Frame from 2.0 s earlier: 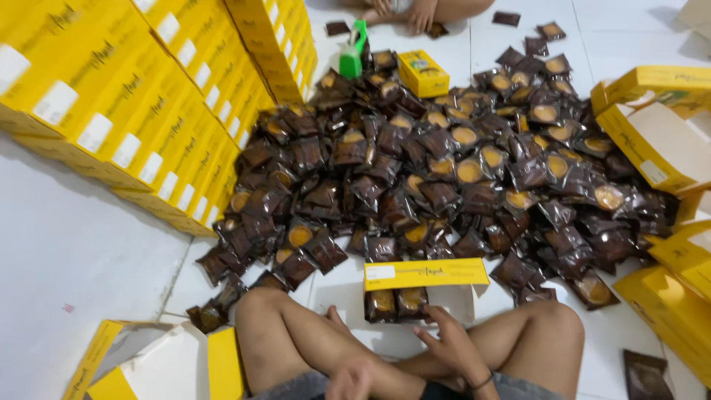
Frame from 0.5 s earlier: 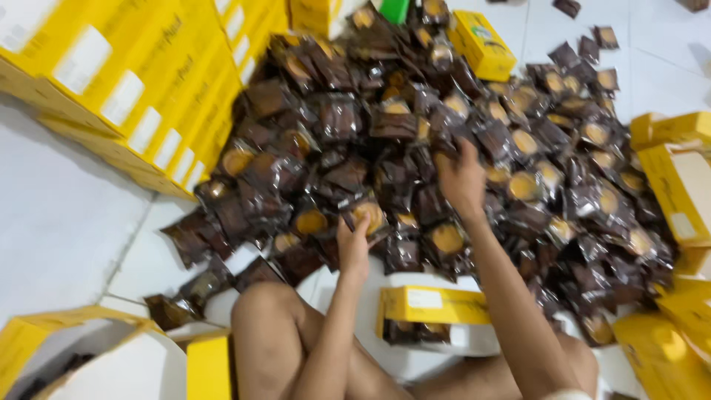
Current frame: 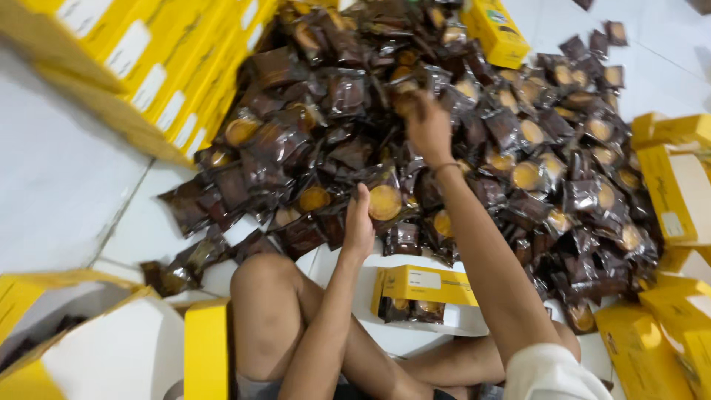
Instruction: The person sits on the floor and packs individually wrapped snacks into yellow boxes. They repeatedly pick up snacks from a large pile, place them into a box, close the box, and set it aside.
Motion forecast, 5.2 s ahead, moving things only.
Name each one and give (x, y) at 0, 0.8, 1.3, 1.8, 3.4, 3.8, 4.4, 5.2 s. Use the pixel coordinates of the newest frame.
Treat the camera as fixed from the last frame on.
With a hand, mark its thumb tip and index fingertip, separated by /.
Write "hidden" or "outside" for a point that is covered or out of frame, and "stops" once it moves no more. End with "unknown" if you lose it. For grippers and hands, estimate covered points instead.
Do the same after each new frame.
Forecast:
yellow snack box: (431, 296) (452, 294) (442, 284) (422, 288) (562, 62) hidden hidden hidden
yellow snack box: (642, 353) (642, 353) (642, 353) (642, 353) (642, 353) (642, 353) (642, 353) (495, 292)
bunch of brown wrapped snacks: (383, 202) (470, 320) (486, 320) hidden hidden hidden hidden hidden
left hand: (366, 191)/(375, 186) (430, 304)/(439, 247) (401, 296)/(406, 259) (410, 328)/(400, 281) (425, 304)/(426, 276) (452, 305)/(450, 268) (470, 317)/(471, 288) (446, 293)/(458, 268)
right hand: (411, 109)/(409, 93) (463, 316)/(499, 291) (487, 326)/(533, 323) (444, 328)/(459, 291) (400, 301)/(418, 265) (411, 297)/(426, 266) (544, 320)/(558, 306) (466, 371)/(509, 332)

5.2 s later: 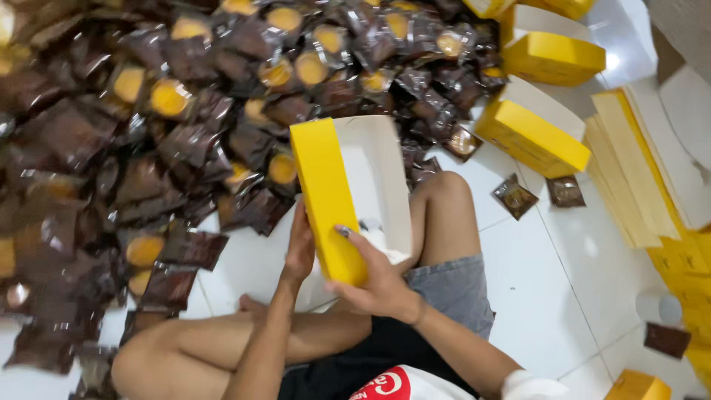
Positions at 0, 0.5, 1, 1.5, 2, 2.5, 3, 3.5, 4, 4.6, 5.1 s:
yellow snack box: (350, 198) (307, 233) (298, 252) (298, 252) (298, 252) (324, 248) (332, 246) stops
bunch of brown wrapped snacks: hidden hidden (265, 183) (237, 189) (235, 188) (261, 201) (287, 211) (277, 209) (260, 209) stops
left hand: (308, 233)/(311, 201) (243, 221)/(265, 210) (266, 206)/(232, 178) (216, 192)/(223, 178) (220, 192)/(224, 180) (245, 204)/(250, 192) (275, 208)/(282, 200) (277, 207)/(269, 196) (270, 202)/(249, 192) (225, 205)/(240, 196) (243, 204)/(240, 196)
right hand: (338, 295)/(352, 235) (344, 294)/(316, 280) (281, 178)/(271, 177) (284, 137)/(281, 120) (318, 239)/(315, 219) (334, 286)/(338, 256) (334, 283)/(344, 255) (337, 278)/(342, 250) (340, 279)/(335, 247) (339, 279)/(334, 250) (340, 279)/(336, 253)

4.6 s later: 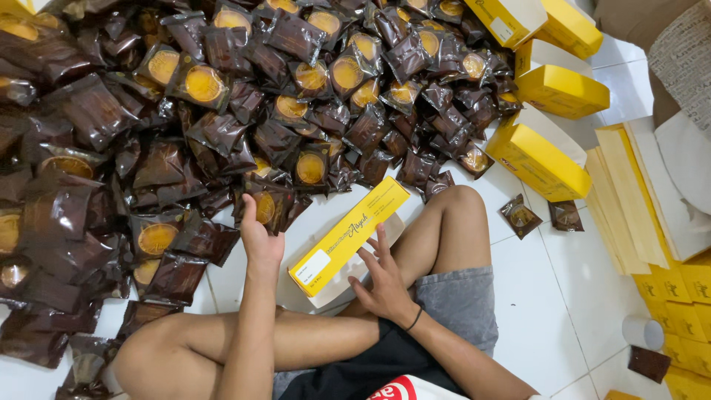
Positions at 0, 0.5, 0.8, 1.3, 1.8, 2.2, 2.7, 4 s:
bunch of brown wrapped snacks: (269, 207) (274, 207) (279, 204) (282, 205) (297, 193) (276, 201) (367, 293) (321, 274)
left hand: (247, 199)/(260, 192) (264, 199)/(259, 192) (284, 203)/(261, 191) (293, 205)/(267, 193) (283, 188)/(274, 178) (254, 200)/(265, 181) (320, 310)/(309, 232) (255, 206)/(249, 201)
right hand: (354, 283)/(353, 254) (355, 284)/(354, 257) (354, 284)/(354, 259) (354, 167)/(365, 143) (319, 182)/(300, 166) (268, 212)/(283, 166) (362, 313)/(338, 270) (260, 177)/(251, 155)

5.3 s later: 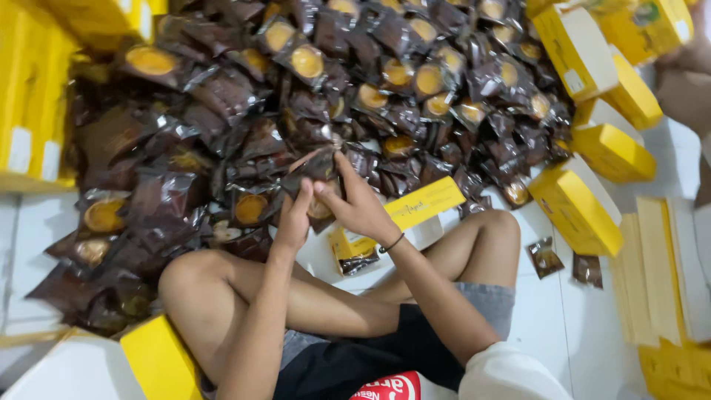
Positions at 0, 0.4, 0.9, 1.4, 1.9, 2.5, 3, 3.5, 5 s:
yellow snack box: (398, 224) (398, 224) (397, 224) (398, 219) (394, 220) (389, 221) (388, 219) (373, 214) (372, 221)
bunch of brown wrapped snacks: (319, 187) (413, 275) (387, 242) (391, 236) (382, 239) (383, 239) (383, 237) (408, 236) (368, 238)
left hand: (310, 184)/(314, 167) (363, 287)/(360, 200) (352, 253)/(353, 211) (355, 248)/(355, 199) (354, 252)/(339, 200) (348, 252)/(336, 213) (343, 247)/(337, 221) (324, 217)/(327, 212) (329, 249)/(323, 214)
right hand: (316, 194)/(333, 157) (407, 270)/(404, 249) (383, 235)/(391, 216) (382, 236)/(396, 224) (379, 236)/(392, 222) (376, 238)/(388, 228) (375, 237)/(390, 225) (396, 232)/(403, 215) (367, 245)/(374, 238)

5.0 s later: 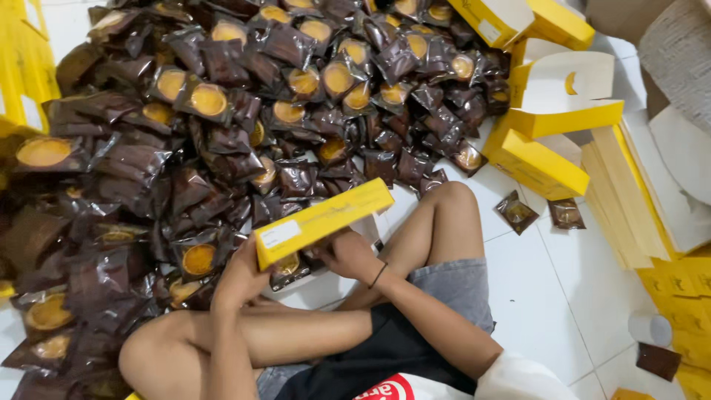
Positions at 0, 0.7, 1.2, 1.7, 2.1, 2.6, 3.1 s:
bunch of brown wrapped snacks: hidden (335, 80) (257, 196) (240, 210) (218, 211) (283, 245) (361, 223)
left hand: (283, 274)/(270, 241) (274, 224)/(283, 210) (241, 211)/(234, 188) (212, 207)/(243, 194) (238, 206)/(233, 194) (215, 261)/(234, 201) (289, 269)/(272, 228)
right hand: (321, 259)/(329, 249) (361, 114)/(323, 80) (291, 222)/(273, 191) (273, 225)/(258, 208) (281, 135)/(263, 100) (298, 251)/(285, 216) (347, 251)/(350, 233)

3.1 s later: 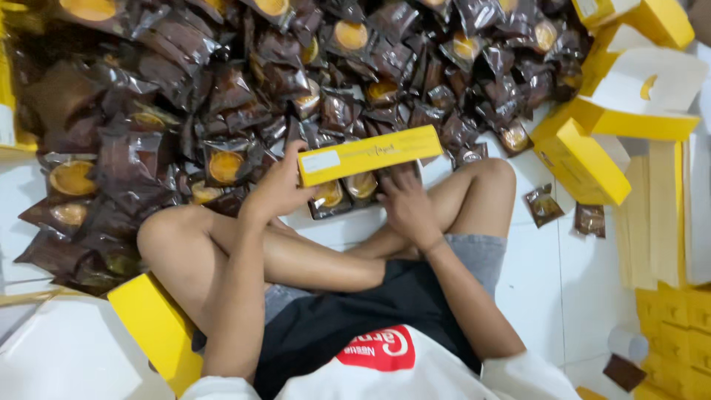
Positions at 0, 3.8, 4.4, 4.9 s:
yellow snack box: (581, 159) (581, 159) (547, 190) (400, 228)
right hand: (379, 202)/(385, 184) (567, 213)/(599, 205) (517, 262)/(520, 252) (408, 217)/(407, 210)

